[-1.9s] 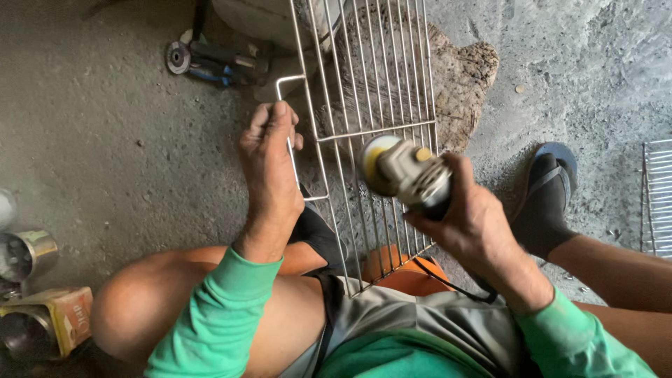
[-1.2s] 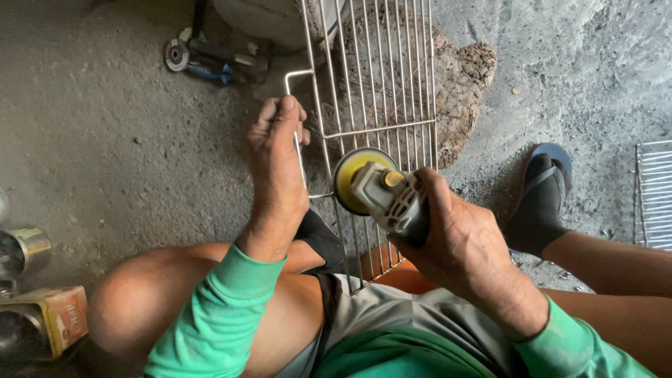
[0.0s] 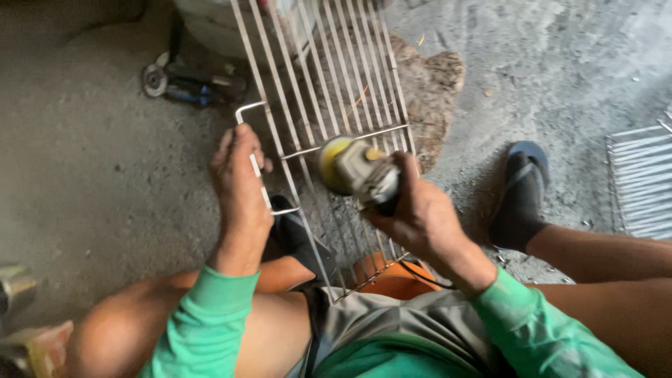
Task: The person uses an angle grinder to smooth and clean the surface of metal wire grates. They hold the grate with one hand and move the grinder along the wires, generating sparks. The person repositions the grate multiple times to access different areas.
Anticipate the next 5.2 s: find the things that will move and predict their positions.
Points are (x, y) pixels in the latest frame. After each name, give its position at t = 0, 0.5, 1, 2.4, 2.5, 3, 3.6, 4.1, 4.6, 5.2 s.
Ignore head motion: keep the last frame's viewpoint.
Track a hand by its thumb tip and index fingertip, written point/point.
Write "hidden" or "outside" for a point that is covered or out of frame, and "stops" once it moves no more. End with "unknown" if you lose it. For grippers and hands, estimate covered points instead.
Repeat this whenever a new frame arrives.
angle grinder with yellow disc: (373, 181) (439, 144) (395, 164) (422, 152) (434, 144) (437, 137) (368, 172) (409, 151) (410, 150) (420, 144)
polished wire grate with handle: (344, 142) (336, 145) (341, 148) (332, 140) (335, 139) (335, 139) (342, 136) (336, 133) (343, 134) (342, 124)
left hand: (241, 126)/(252, 149) (234, 128)/(244, 160) (245, 124)/(248, 160) (238, 119)/(247, 150) (237, 121)/(247, 151) (235, 122)/(246, 152) (244, 117)/(254, 143) (246, 117)/(256, 141) (254, 117)/(262, 146) (294, 128)/(277, 101)
right hand: (371, 214)/(396, 163) (422, 165)/(462, 136) (383, 195)/(416, 143) (408, 178)/(440, 145) (413, 167)/(450, 140) (419, 161)/(453, 135) (368, 204)/(390, 151) (394, 176)/(426, 140) (393, 177)/(427, 139) (401, 170)/(432, 133)

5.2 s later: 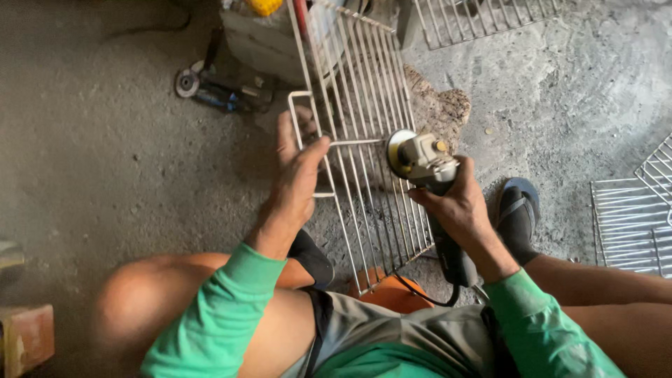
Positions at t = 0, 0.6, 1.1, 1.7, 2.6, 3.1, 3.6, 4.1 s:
angle grinder with yellow disc: (434, 171) (597, 195) outside outside outside outside outside outside
polished wire grate with handle: (370, 141) (450, 115) (651, 1) outside outside stops
metal wire grate: hidden hidden hidden hidden outside outside (668, 120) (663, 102)
metal wire grate: hidden hidden hidden hidden (651, 215) (604, 200) (494, 116) (447, 105)
left hand: (325, 138)/(312, 112) (365, 95)/(361, 51) outside outside (621, 188)/(587, 175) (573, 158)/(566, 154) (522, 97)/(536, 64) (614, 232)/(628, 199)
right hand: (414, 192)/(445, 162) (563, 211)/(610, 161) outside outside outside outside outside outside

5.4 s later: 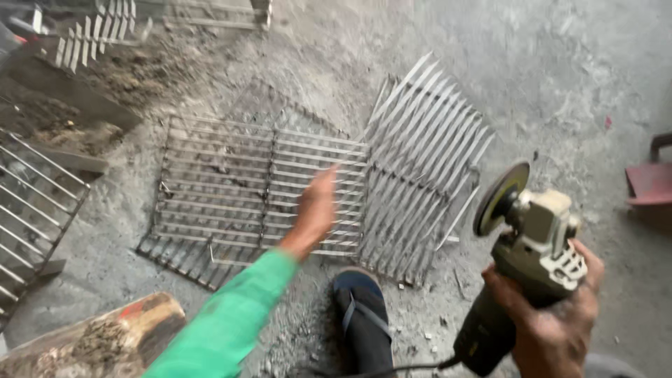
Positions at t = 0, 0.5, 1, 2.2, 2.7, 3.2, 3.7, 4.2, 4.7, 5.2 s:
angle grinder with yellow disc: (536, 268) (497, 262) (458, 270) outside outside outside outside outside outside outside
metal wire grate: (412, 158) (270, 183) (199, 186) outside stops
metal wire grate: (410, 187) (410, 187) (410, 187) outside outside outside outside outside outside outside
left hand: (329, 182)/(335, 163) (327, 198)/(338, 155) (256, 167)/(262, 132) outside outside outside outside outside outside outside
right hand: (491, 274)/(553, 233) (467, 284)/(516, 239) (432, 304)/(469, 251) outside/(412, 376) outside outside outside outside outside outside

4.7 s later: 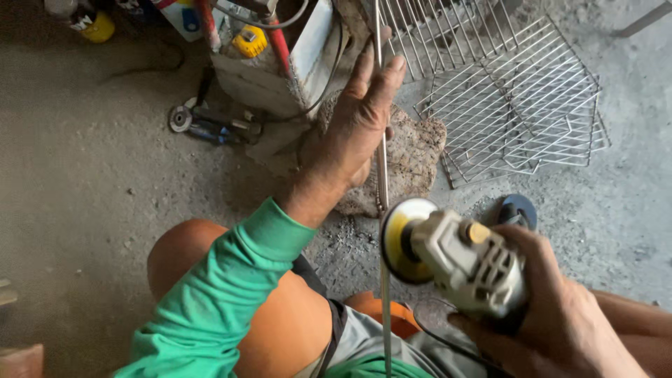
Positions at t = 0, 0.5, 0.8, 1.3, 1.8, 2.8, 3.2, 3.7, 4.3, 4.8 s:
angle grinder with yellow disc: (475, 271) (485, 296) (481, 286) (468, 229) (425, 233) (424, 260) (414, 224) (430, 241) (419, 237) (422, 238)
metal wire grate: (383, 200) (383, 201) (380, 199) (367, 208) (378, 200) (377, 199) (375, 199) (376, 200) (373, 206) (376, 214)
left hand: (389, 66)/(376, 27) (399, 76)/(359, 37) (391, 78)/(353, 36) (367, 80)/(352, 36) (340, 82)/(337, 45) (327, 84)/(330, 49) (327, 82)/(332, 52) (326, 89)/(335, 78) (338, 95)/(343, 77) (348, 97)/(354, 79)
right hand: (461, 317)/(500, 228) (485, 340)/(517, 242) (487, 318)/(512, 234) (443, 270)/(477, 202) (406, 272)/(437, 205) (416, 302)/(434, 236) (415, 262)/(442, 192) (415, 277)/(452, 216) (407, 274)/(436, 213) (408, 273)/(434, 219)

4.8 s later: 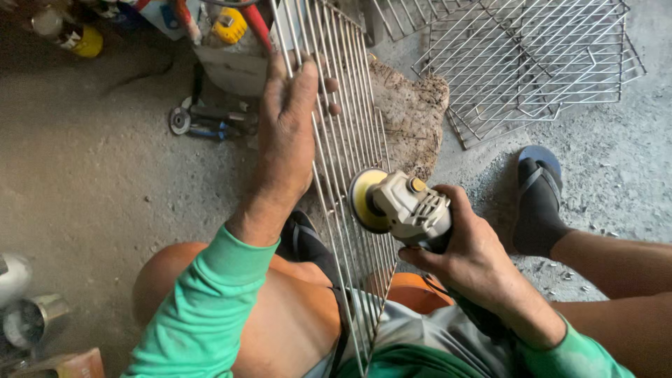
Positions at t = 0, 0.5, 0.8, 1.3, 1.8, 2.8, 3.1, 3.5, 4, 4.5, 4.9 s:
angle grinder with yellow disc: (416, 213) (413, 211) (417, 218) (421, 231) (417, 246) (451, 230) (458, 233) (481, 255) (480, 214) (427, 238) (427, 223)
metal wire grate: (352, 194) (354, 189) (356, 184) (364, 182) (354, 174) (357, 178) (363, 185) (363, 193) (369, 195) (364, 185) (368, 184)
left hand: (307, 67)/(315, 47) (306, 61)/(312, 40) (312, 64)/(318, 40) (314, 65)/(325, 45) (312, 56)/(323, 76) (343, 53)/(346, 90) (338, 57)/(343, 87) (336, 55)/(336, 89) (331, 57)/(337, 84) (298, 61)/(316, 75) (301, 69)/(314, 61)
right hand: (403, 252)/(427, 191) (403, 250)/(435, 181) (402, 260)/(429, 191) (407, 276)/(429, 202) (413, 281)/(448, 201) (436, 276)/(476, 199) (448, 280)/(494, 200) (472, 304)/(513, 213) (452, 270)/(505, 182) (423, 287)/(461, 199) (408, 259)/(434, 195)

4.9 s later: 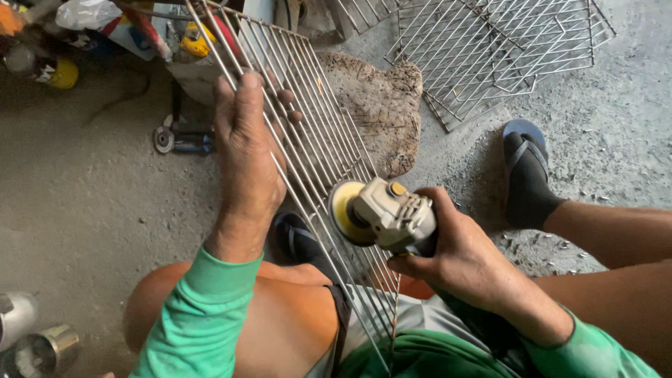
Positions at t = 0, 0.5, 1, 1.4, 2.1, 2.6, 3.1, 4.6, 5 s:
angle grinder with yellow disc: (399, 218) (390, 226) (426, 165) (395, 170) (384, 173) (381, 184) (362, 145) (381, 167) (382, 175)
metal wire grate: (334, 187) (329, 190) (318, 148) (321, 130) (318, 148) stops
left hand: (246, 81)/(261, 71) (251, 84)/(263, 69) (225, 28)/(246, 3) (208, 24)/(243, 17) (194, 38)/(241, 60) (183, 39)/(234, 59) (208, 51)/(244, 55) (186, 43)/(231, 75) (188, 42)/(235, 80)
right hand: (384, 257)/(404, 190) (387, 268)/(409, 189) (419, 211)/(449, 129) (394, 210)/(417, 138) (383, 207)/(405, 138) (384, 217)/(402, 152) (369, 186)/(393, 114) (379, 203)/(405, 139) (383, 204)/(406, 143)

